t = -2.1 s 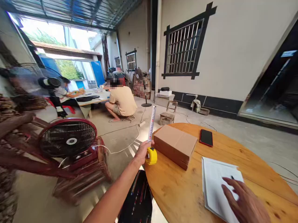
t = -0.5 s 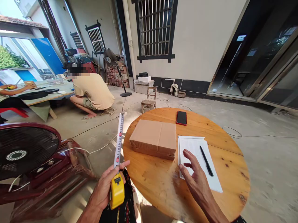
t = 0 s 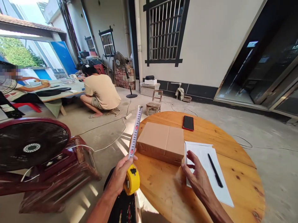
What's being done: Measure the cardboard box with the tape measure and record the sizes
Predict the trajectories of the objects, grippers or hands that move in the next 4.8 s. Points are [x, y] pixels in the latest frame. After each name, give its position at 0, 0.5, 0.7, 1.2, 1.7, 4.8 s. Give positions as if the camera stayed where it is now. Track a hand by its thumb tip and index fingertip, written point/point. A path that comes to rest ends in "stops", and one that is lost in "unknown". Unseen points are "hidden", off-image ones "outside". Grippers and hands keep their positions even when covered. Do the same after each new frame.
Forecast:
yellow tape measure: [132, 180] [132, 158] [136, 152] [133, 196] [140, 200] [127, 145]
left hand: [134, 158]/[137, 158] [138, 137]/[139, 139] [142, 133]/[141, 135] [143, 167]/[144, 170] [147, 177]/[149, 178] [139, 131]/[140, 135]
right hand: [183, 162]/[187, 152] [187, 151]/[190, 139] [184, 148]/[187, 135] [192, 153]/[193, 138] [208, 165]/[204, 149] [186, 138]/[183, 135]

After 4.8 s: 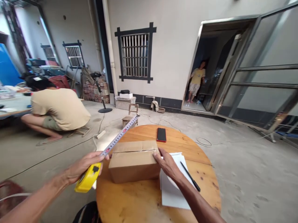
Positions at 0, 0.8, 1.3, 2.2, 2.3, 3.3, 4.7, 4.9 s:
yellow tape measure: [89, 177] [80, 209] outside outside outside outside [166, 222] [166, 222]
black pen: [190, 176] [190, 176] [190, 176] [190, 176] [190, 176] [192, 173] [208, 189] [197, 174]
left hand: [106, 156]/[108, 159] [97, 177]/[99, 181] [86, 196]/[88, 200] [114, 207]/[116, 209] [113, 206]/[114, 208] [174, 194]/[173, 196] [168, 191]/[170, 191] [168, 191]/[170, 193]
right hand: [155, 153]/[153, 150] [155, 183]/[155, 167] [156, 195]/[156, 177] [170, 214]/[168, 193] [178, 212]/[175, 192] [197, 180]/[192, 173] [203, 188]/[198, 188] [195, 172]/[190, 174]

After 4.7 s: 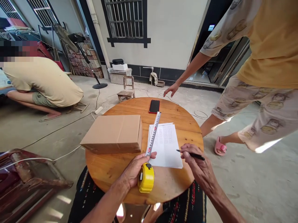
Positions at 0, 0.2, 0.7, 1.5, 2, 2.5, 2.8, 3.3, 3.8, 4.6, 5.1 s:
black pen: [191, 154] [183, 142] [177, 141] [172, 144] [171, 144] [170, 145] [170, 145] [171, 144] stops
right hand: [186, 153]/[181, 153] [181, 140]/[176, 141] [168, 138]/[168, 141] [164, 142]/[164, 146] stops

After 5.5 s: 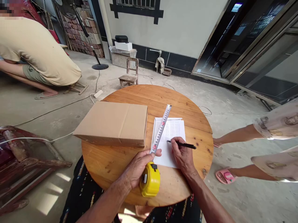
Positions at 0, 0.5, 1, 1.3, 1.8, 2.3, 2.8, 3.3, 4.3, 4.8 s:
right hand: [172, 140]/[171, 144] [174, 140]/[172, 144] [173, 141]/[172, 144] [174, 140]/[172, 144] [176, 140]/[175, 143] [176, 140]/[174, 143] [175, 140]/[174, 144] [176, 140]/[174, 144] [186, 141]/[178, 134] [193, 141]/[186, 134]

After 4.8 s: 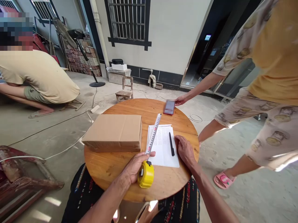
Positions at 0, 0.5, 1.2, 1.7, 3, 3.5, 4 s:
yellow tape measure: [146, 175] [142, 182] [93, 199] [82, 193] [84, 199] [74, 179] [59, 159]
brown cardboard box: [115, 133] [115, 133] [115, 133] [115, 132] [113, 131] [113, 130] [105, 134]
left hand: [152, 154]/[155, 154] [148, 156]/[152, 156] [98, 171]/[112, 169] [90, 168]/[99, 169] [92, 167]/[102, 168] [76, 153]/[85, 150] [66, 133]/[73, 133]
right hand: [180, 142]/[175, 137] [185, 147]/[182, 143] [145, 146]/[144, 137] [119, 139]/[121, 115] [133, 135]/[133, 123] [135, 143]/[141, 128] [130, 128]/[137, 121]

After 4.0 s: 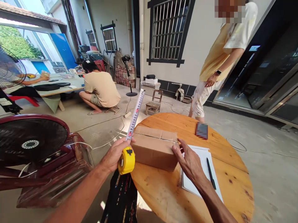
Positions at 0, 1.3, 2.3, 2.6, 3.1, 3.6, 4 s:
yellow tape measure: [127, 160] [117, 210] [108, 146] [111, 139] [114, 137] stops
left hand: [132, 140]/[134, 141] [133, 182]/[135, 184] [131, 143]/[129, 149] [132, 140]/[130, 147] [132, 137]/[130, 142] [130, 138]/[128, 142] [131, 138]/[131, 142]
right hand: [175, 147]/[177, 140] [168, 156]/[173, 141] [174, 158]/[181, 141] [177, 160]/[179, 145] stops

